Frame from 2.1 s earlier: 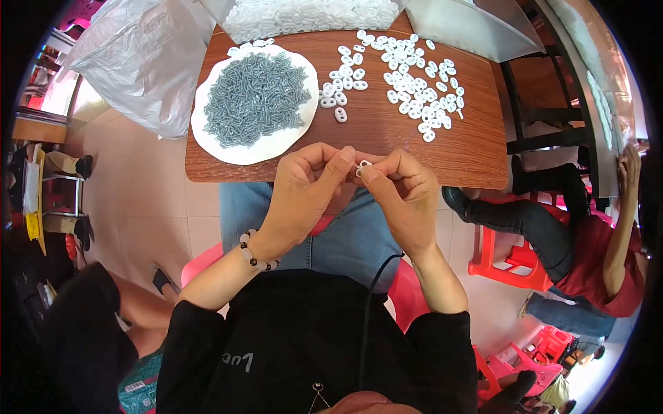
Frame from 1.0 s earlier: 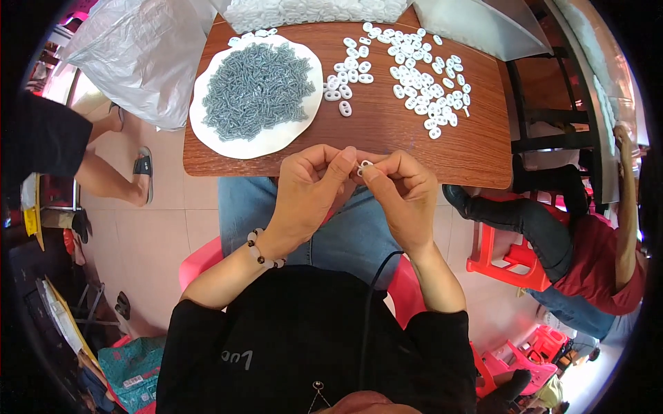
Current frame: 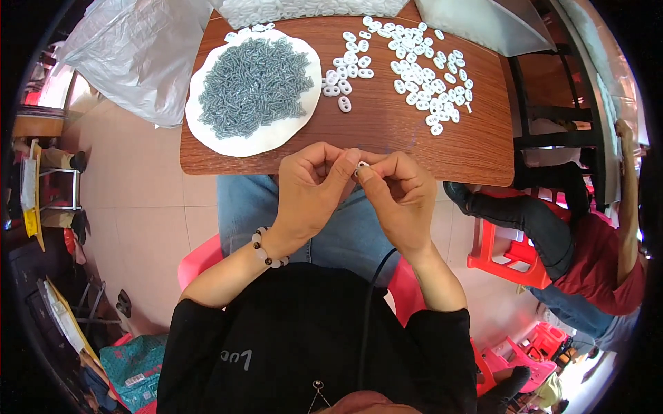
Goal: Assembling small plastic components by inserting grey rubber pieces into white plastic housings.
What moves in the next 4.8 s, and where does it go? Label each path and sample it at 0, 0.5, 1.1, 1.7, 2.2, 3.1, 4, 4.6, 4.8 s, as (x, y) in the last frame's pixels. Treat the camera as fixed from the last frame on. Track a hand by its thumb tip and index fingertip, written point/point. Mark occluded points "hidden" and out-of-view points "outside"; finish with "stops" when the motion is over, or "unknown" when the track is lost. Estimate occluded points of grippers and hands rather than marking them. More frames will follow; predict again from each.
small white plastic insert: (362, 167) (366, 163) (384, 159) hidden hidden (374, 168) (370, 176) (365, 178) (368, 173)
left hand: (358, 152)/(362, 167) (351, 147)/(357, 168) (360, 158)/(361, 177) (375, 164)/(363, 185) (382, 160)/(384, 169) (356, 161)/(361, 169) (360, 179)/(358, 182) (357, 182)/(354, 184) (358, 177)/(356, 180)
right hand: (365, 174)/(365, 178) (371, 167)/(371, 173) (389, 158)/(392, 160) (378, 183)/(375, 165) (399, 170)/(399, 158) (382, 166)/(376, 163) (377, 181)/(377, 175) (371, 184)/(374, 178) (373, 180)/(374, 173)

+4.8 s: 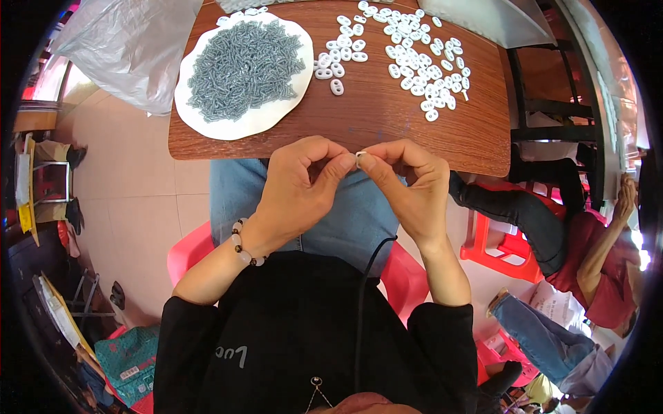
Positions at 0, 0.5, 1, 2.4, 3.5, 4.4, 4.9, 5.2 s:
small white plastic insert: (359, 157) (363, 149) (361, 150) hidden (373, 131) (367, 132) (365, 135) (371, 129)
small grey spring-like piece: hidden (354, 152) (354, 153) hidden (365, 131) hidden hidden hidden
left hand: (349, 162)/(347, 165) (339, 138)/(353, 154) (346, 150)/(348, 163) (348, 152)/(343, 161) (362, 122)/(360, 139) (356, 125)/(351, 141) (356, 127)/(350, 139) (359, 125)/(356, 136)
right hand: (365, 164)/(365, 157) (370, 152)/(369, 148) (369, 155)/(368, 148) unknown

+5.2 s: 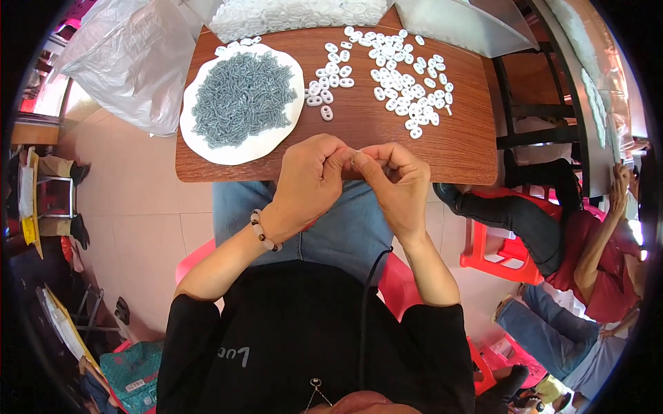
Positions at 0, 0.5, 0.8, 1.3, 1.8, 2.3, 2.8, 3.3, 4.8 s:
small white plastic insert: (358, 151) (366, 143) (378, 121) (390, 125) (377, 118) (376, 116) hidden hidden (344, 132)
left hand: (347, 148)/(345, 158) (353, 129)/(353, 154) (351, 125)/(349, 133) (375, 168)/(377, 152) (362, 158)/(372, 149) (355, 152)/(361, 136) (323, 126)/(330, 136) (334, 133)/(338, 153) (327, 128)/(330, 137)

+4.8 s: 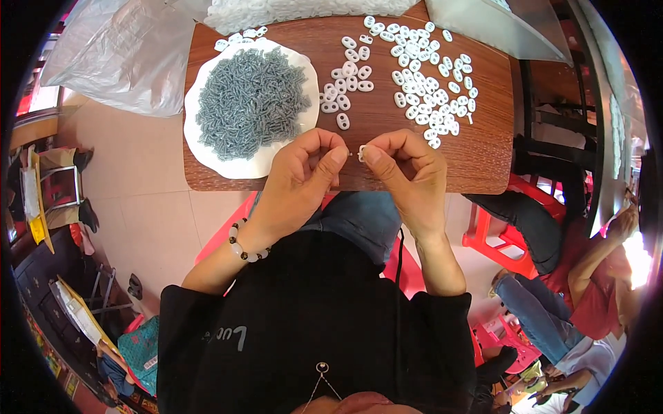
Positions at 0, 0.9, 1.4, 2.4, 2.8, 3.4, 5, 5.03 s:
small white plastic insert: (362, 152) (355, 157) (353, 158) (354, 152) (354, 148) (359, 139) (357, 146) (357, 146)
left hand: (345, 150)/(347, 154) (347, 154)/(348, 159) (347, 157)/(345, 160) (346, 152)/(346, 153) (339, 146)/(347, 148) (297, 131)/(293, 119) (344, 131)/(351, 146) (344, 131)/(350, 146)

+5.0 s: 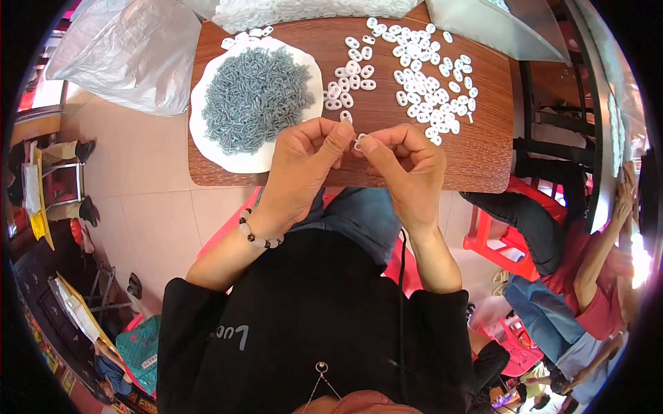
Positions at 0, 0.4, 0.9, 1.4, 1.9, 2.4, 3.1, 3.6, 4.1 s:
small white plastic insert: (359, 142) (355, 143) (364, 135) (361, 138) (364, 137) (361, 139) (368, 131) (371, 131) (420, 135)
small grey spring-like piece: (353, 140) (355, 138) (357, 135) (357, 136) (357, 136) (359, 135) (360, 134) (363, 132) (412, 130)
left hand: (346, 127)/(353, 142) (350, 135)/(349, 142) (346, 125)/(357, 135) (350, 129)/(360, 133) (348, 132)/(358, 135) (349, 136)/(357, 137) (344, 125)/(361, 129) (342, 124)/(362, 129) (359, 126)/(362, 110)
right hand: (370, 143)/(368, 142) (364, 146)/(364, 146) (373, 138)/(371, 136) (372, 139)/(370, 137) (372, 139)/(372, 135) (369, 142)/(370, 140) (378, 132)/(376, 129) (382, 133)/(380, 129) (428, 136)/(424, 134)

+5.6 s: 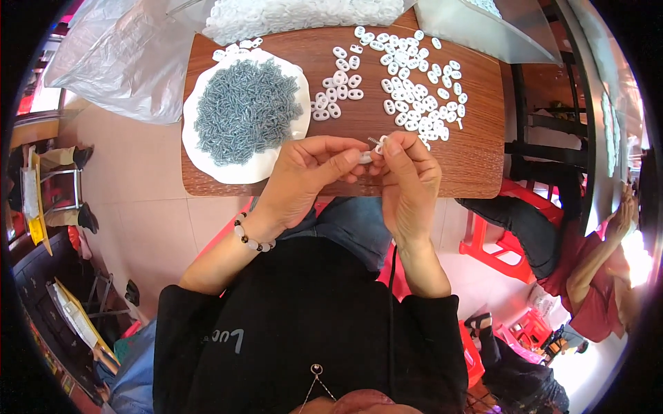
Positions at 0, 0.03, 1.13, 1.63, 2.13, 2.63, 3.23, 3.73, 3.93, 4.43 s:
small white plastic insert: (381, 145) (381, 145) (368, 162) (368, 161) (367, 160) (396, 122) hidden hidden hidden hidden
white oval two-hole housing: (365, 157) (365, 159) (352, 151) (351, 150) (350, 147) (340, 151) hidden hidden hidden hidden
small grey spring-like piece: (372, 140) (372, 140) (362, 158) (362, 157) (361, 147) (360, 138) hidden hidden hidden hidden
left hand: (350, 155)/(362, 143) (352, 157)/(363, 143) (337, 151)/(353, 144) (335, 151)/(350, 142) (336, 150)/(351, 140) (328, 138)/(346, 136) (348, 175)/(346, 186) (330, 162)/(338, 179) (326, 162)/(340, 174) (330, 183)/(339, 192)
right hand: (395, 145)/(387, 144) (395, 145)/(387, 144) (375, 159)/(377, 157) (376, 158)/(378, 158) (378, 157)/(376, 157) (409, 120)/(398, 119) (359, 122)/(359, 114) (357, 132)/(358, 128) (354, 173)/(354, 167) (352, 190)/(347, 187)

